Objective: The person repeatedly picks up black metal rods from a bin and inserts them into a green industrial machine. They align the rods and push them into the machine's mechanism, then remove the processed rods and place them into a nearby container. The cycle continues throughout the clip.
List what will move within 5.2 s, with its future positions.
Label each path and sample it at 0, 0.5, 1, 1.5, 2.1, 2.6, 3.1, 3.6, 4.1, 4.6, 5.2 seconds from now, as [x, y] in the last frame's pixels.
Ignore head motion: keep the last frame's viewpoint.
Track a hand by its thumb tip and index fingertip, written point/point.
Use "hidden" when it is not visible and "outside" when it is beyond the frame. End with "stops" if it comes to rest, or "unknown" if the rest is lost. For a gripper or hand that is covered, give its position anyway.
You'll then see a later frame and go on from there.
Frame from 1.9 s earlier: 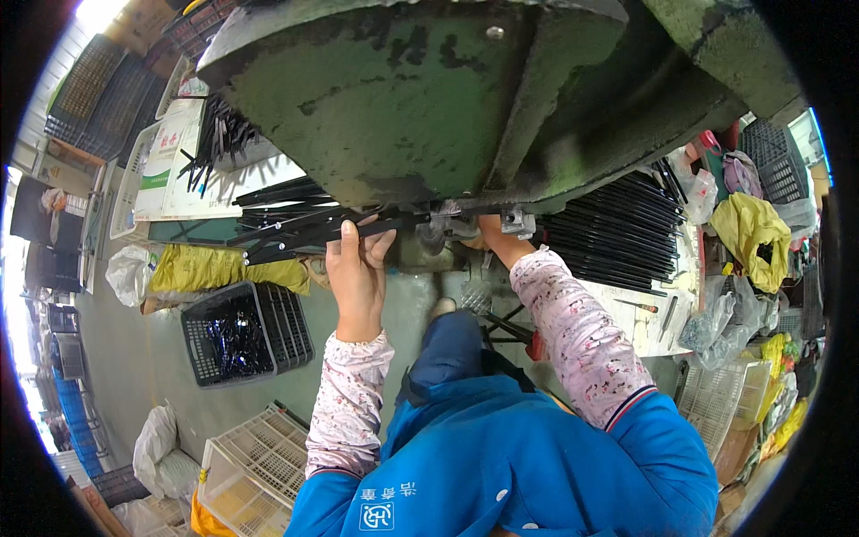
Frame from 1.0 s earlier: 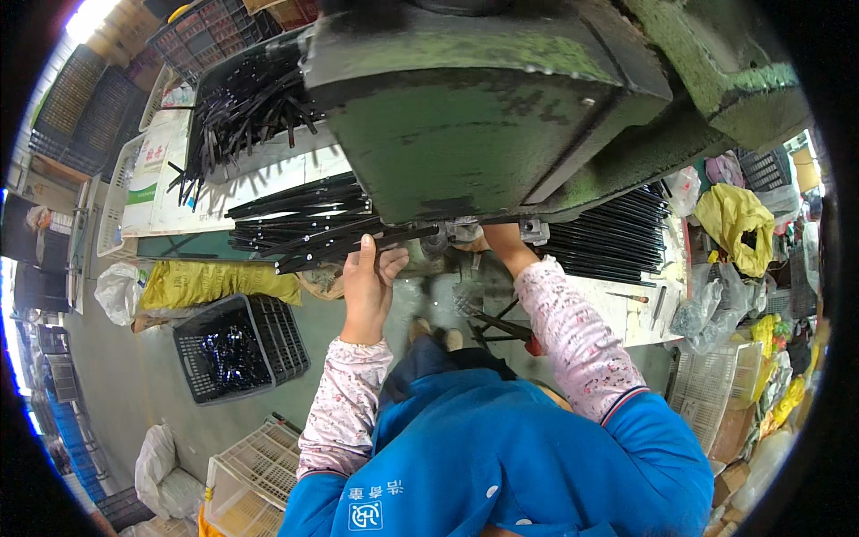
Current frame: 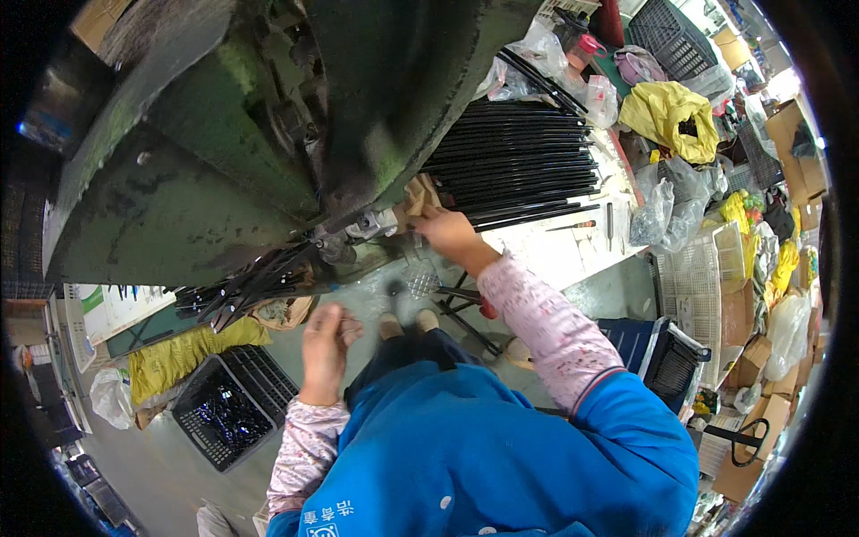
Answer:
black riveted folding metal linkage: [266, 279] [266, 279] [260, 276] [280, 283] [265, 321] [296, 251] [286, 249] [278, 274] [286, 279] [299, 260] [282, 277]
long black metal rod: [521, 219] [347, 270] [264, 285] [250, 309] [221, 338] [253, 262] [240, 267] [248, 295] [259, 303] [280, 277] [249, 299]
left hand: [334, 307]/[341, 307] [333, 296]/[323, 278] [287, 281]/[279, 263] [285, 274]/[281, 285] [268, 312]/[278, 300] [273, 210]/[280, 200] [265, 229]/[270, 218] [291, 271]/[279, 252] [293, 273]/[281, 261] [297, 246]/[306, 242] [272, 266]/[286, 275]
right hand: [425, 232]/[419, 224] [418, 207]/[415, 198] [379, 197]/[372, 198] [401, 186]/[386, 190] [379, 196]/[383, 177] [391, 203]/[394, 185] [381, 198]/[386, 181] [346, 255]/[343, 228] [352, 251]/[347, 238] [373, 225]/[362, 208] [392, 186]/[389, 178]

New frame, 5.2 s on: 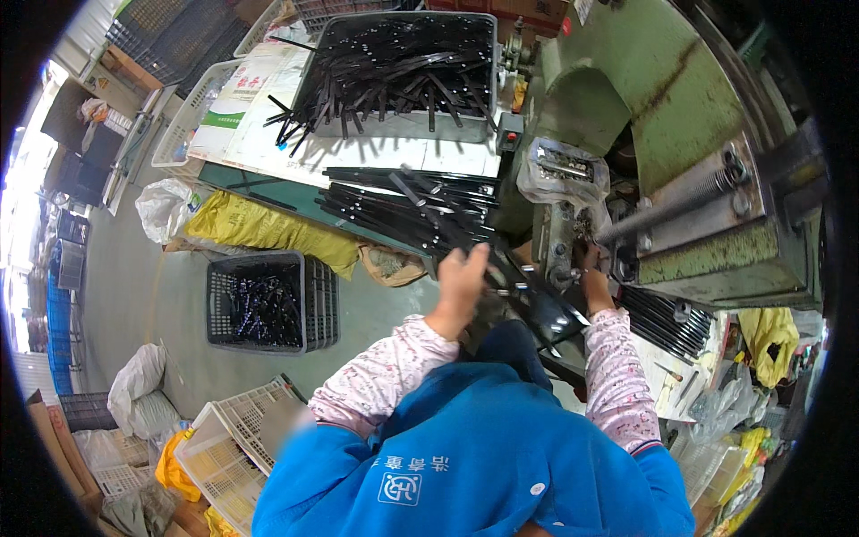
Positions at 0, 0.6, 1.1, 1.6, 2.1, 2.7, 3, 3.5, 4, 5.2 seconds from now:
black riveted folding metal linkage: [483, 258] [403, 232] [404, 227] [404, 227] hidden hidden hidden hidden hidden hidden
long black metal rod: [481, 263] [402, 238] hidden hidden hidden hidden hidden hidden hidden hidden
black riveted folding metal linkage: hidden hidden [309, 114] [339, 227] [501, 278] [541, 301] [543, 308] [564, 327] [552, 303] [550, 289]
long black metal rod: hidden hidden hidden hidden hidden [671, 345] [671, 345] [671, 345] [581, 272] [620, 342]
left hand: [482, 243]/[484, 258] [406, 214]/[404, 241] [291, 137]/[286, 142] [304, 207]/[299, 207] [488, 231]/[480, 239] [532, 238]/[532, 237] [523, 234]/[516, 232] [552, 289]/[549, 277] [519, 253]/[506, 240] [585, 319]/[592, 331]
right hand: [583, 249]/[582, 241] [586, 253]/[588, 247] [591, 262]/[592, 254] [503, 363]/[491, 354] [520, 328]/[519, 322] [559, 283]/[566, 268] [582, 293]/[580, 285] [586, 306]/[587, 288] [589, 296]/[591, 281] [587, 300]/[592, 291]

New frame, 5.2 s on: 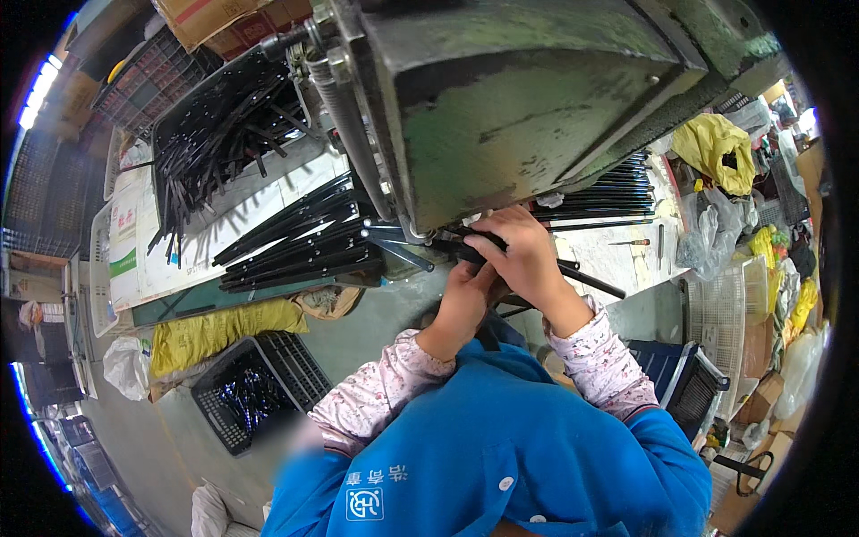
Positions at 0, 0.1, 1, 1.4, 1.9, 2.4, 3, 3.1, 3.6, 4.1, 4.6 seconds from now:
black riveted folding metal linkage: [436, 251] [424, 250] [334, 244] [338, 243] [339, 251] [346, 239] [341, 252] [344, 252] [336, 261] [340, 254] [340, 254]
long black metal rod: [537, 260] [504, 245] [349, 229] [354, 227] [354, 233] [350, 224] hidden hidden hidden hidden hidden
long black metal rod: [600, 224] [600, 224] [600, 224] [600, 224] [600, 224] [600, 224] [600, 224] [600, 224] [598, 226] [599, 229] [421, 254]
left hand: [492, 256]/[507, 263] [480, 256]/[493, 260] [348, 241]/[355, 230] [345, 239]/[355, 231] [353, 246]/[362, 241] [406, 229]/[399, 219] [403, 237]/[396, 235] [403, 237]/[397, 242] [391, 243]/[392, 232] [467, 284]/[467, 283] [345, 270]/[355, 259]
right hand: [477, 241]/[478, 228] [476, 230]/[470, 219] [452, 230]/[444, 195] [465, 235]/[464, 211] [480, 211]/[465, 204] [465, 194]/[461, 181] [465, 224]/[463, 210] [452, 230]/[452, 216] [507, 237]/[508, 226] [527, 244]/[527, 233] [497, 245]/[501, 220]

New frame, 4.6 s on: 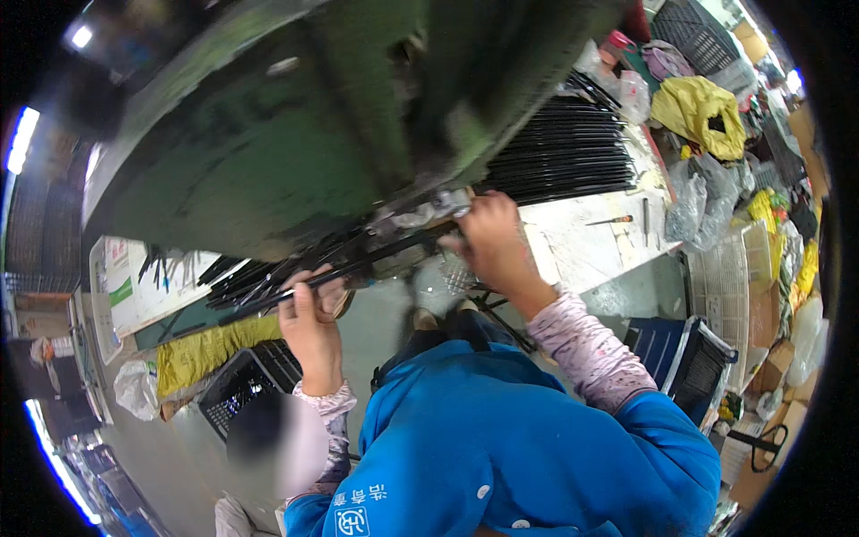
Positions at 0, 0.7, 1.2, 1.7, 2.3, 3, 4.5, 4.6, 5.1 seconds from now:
black riveted folding metal linkage: [302, 268] [296, 279] [336, 328] [322, 246] [351, 267] [303, 259] [241, 286] [246, 279] [246, 279]
long black metal rod: [362, 262] [289, 292] [321, 337] [299, 260] [336, 278] [301, 271] [256, 289] [256, 289] hidden
left hand: [297, 285]/[307, 272] [346, 264]/[341, 249] [342, 316]/[364, 308] [318, 220]/[320, 209] [325, 213]/[319, 193] [338, 251]/[327, 241] [261, 251]/[275, 265] [255, 246]/[268, 261] [203, 150]/[196, 144]
right hand: [451, 241]/[452, 214] [415, 217]/[402, 192] [420, 194]/[417, 181] [420, 203]/[411, 186] [414, 226]/[409, 203] [401, 244]/[403, 223] [447, 176]/[449, 169] [452, 176]/[453, 170] [444, 184]/[443, 179]

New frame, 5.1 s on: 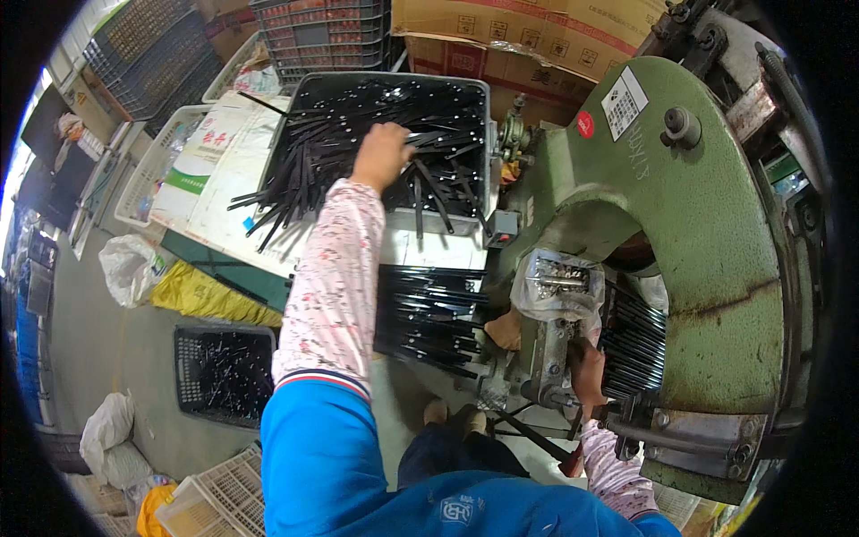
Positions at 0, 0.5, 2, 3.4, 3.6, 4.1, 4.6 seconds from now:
black riveted folding metal linkage: [413, 161] [427, 181] [544, 437] [550, 427] [549, 428] [557, 437] [562, 441]
left hand: [407, 148]/[402, 135] [414, 180]/[404, 174] [528, 435]/[511, 432] [527, 387]/[514, 391] [510, 383]/[495, 386] [554, 407]/[563, 397] [549, 408]/[562, 397]
right hand: [575, 349]/[576, 343] [571, 353]/[571, 345] [540, 460]/[538, 449] [574, 381]/[564, 380] [570, 383]/[559, 384] [562, 377]/[559, 370] [557, 403]/[564, 384]

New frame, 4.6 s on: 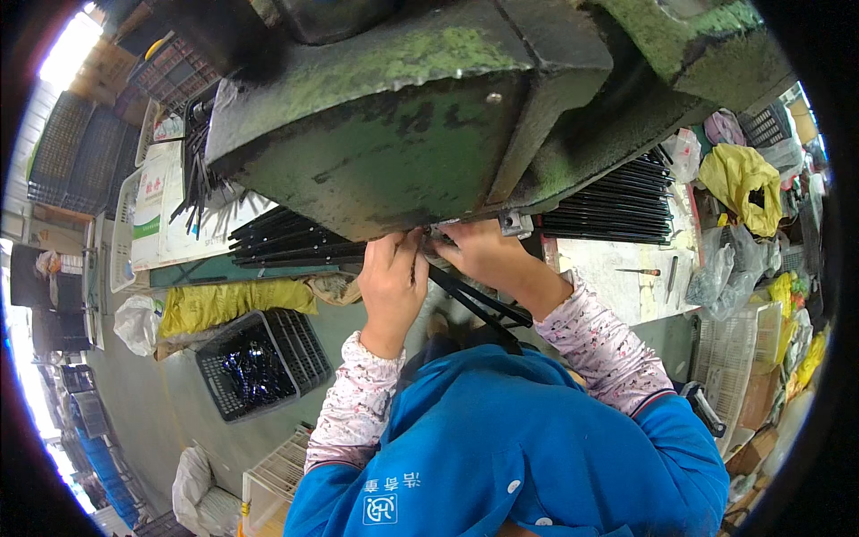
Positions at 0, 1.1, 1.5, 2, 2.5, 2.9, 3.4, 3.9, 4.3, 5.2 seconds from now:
black riveted folding metal linkage: [443, 279] [455, 286] [465, 293] [471, 284] [457, 277] [421, 265] [431, 266] [441, 255] [378, 255] [337, 256]
long black metal rod: hidden [597, 238] [606, 247] [540, 284] [586, 249] [444, 257] [521, 241] [528, 247] [405, 241] [357, 241]
left hand: [416, 249]/[418, 231] [428, 272]/[431, 256] [460, 276]/[460, 263] [465, 288]/[465, 272] [508, 289]/[507, 266] [402, 262]/[408, 254] [486, 300]/[485, 301] [500, 264]/[515, 269] [440, 253]/[450, 244] [358, 247]/[364, 242]
right hand: [439, 245]/[430, 221] [564, 239]/[562, 229] [537, 249]/[535, 240] [525, 273]/[526, 269] [595, 211]/[607, 207] [455, 245]/[467, 236] [458, 222]/[463, 205] [484, 220]/[492, 222] [504, 225]/[511, 214] [447, 242]/[453, 220]

